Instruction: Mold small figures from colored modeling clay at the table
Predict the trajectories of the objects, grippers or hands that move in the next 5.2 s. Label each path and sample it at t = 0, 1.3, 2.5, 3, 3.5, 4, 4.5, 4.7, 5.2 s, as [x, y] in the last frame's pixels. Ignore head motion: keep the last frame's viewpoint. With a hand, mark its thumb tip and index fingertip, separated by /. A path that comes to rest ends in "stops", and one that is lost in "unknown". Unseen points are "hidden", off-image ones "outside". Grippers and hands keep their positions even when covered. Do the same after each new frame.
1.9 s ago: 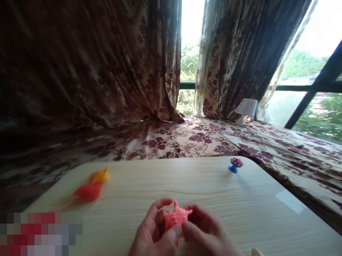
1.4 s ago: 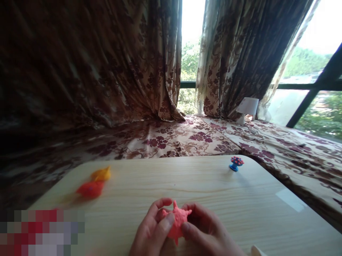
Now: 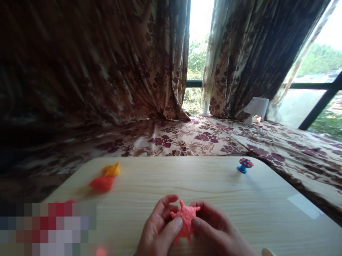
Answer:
pink spiky clay figure: [185, 220] [183, 229] [183, 228] [182, 230] [184, 226] [183, 228] [185, 227] [185, 226] [184, 223]
left hand: [180, 215]/[179, 198] [178, 214]/[176, 197] [180, 214]/[178, 200] [177, 210]/[177, 201] [179, 219]/[178, 202] [177, 208]/[176, 200] [182, 218]/[179, 199] [182, 219]/[179, 200] [189, 224]/[181, 202]
right hand: [194, 218]/[187, 217] [191, 234]/[186, 230] [191, 228]/[187, 226] [191, 229]/[187, 227] [192, 224]/[188, 224] [191, 227]/[187, 226] [191, 223]/[187, 225] stops

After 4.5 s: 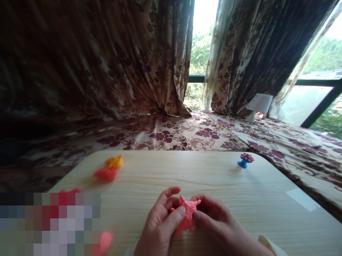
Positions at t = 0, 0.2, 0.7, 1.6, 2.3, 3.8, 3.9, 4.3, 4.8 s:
pink spiky clay figure: [186, 214] [186, 214] [186, 211] [184, 217] [184, 211] [186, 205] [187, 202] [191, 212] [191, 216]
left hand: [184, 206]/[181, 190] [184, 207]/[181, 190] [190, 212]/[183, 192] [192, 212]/[183, 195] [190, 213]/[180, 190] [181, 199]/[184, 200] [184, 203]/[184, 199] [188, 205]/[193, 199] [188, 203]/[195, 202]
right hand: [193, 211]/[189, 213] [193, 211]/[189, 212] [193, 211]/[187, 211] [187, 224]/[187, 225] [195, 210]/[191, 207] [193, 214]/[187, 219] [194, 215]/[186, 217] [204, 202]/[197, 206] [203, 214]/[199, 212]

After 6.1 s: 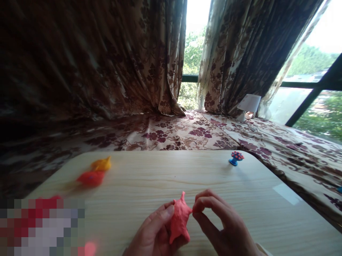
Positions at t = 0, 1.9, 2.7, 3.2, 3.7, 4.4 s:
pink spiky clay figure: [180, 220] [190, 206] [185, 211] [180, 236] [184, 234] [184, 240]
left hand: [175, 206]/[179, 201] [184, 216]/[183, 211] [174, 206]/[180, 218] [175, 208]/[172, 225] [181, 213]/[179, 221] [177, 210]/[179, 213]
right hand: [197, 212]/[197, 220] [197, 203]/[189, 208] [194, 207]/[186, 215] [187, 235]/[187, 228] unknown

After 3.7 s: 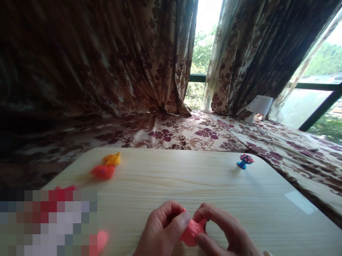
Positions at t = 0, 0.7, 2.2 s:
pink spiky clay figure: [193, 232] [194, 237] [198, 211]
left hand: [191, 211]/[187, 219] [187, 207]/[188, 211] [185, 208]/[184, 203]

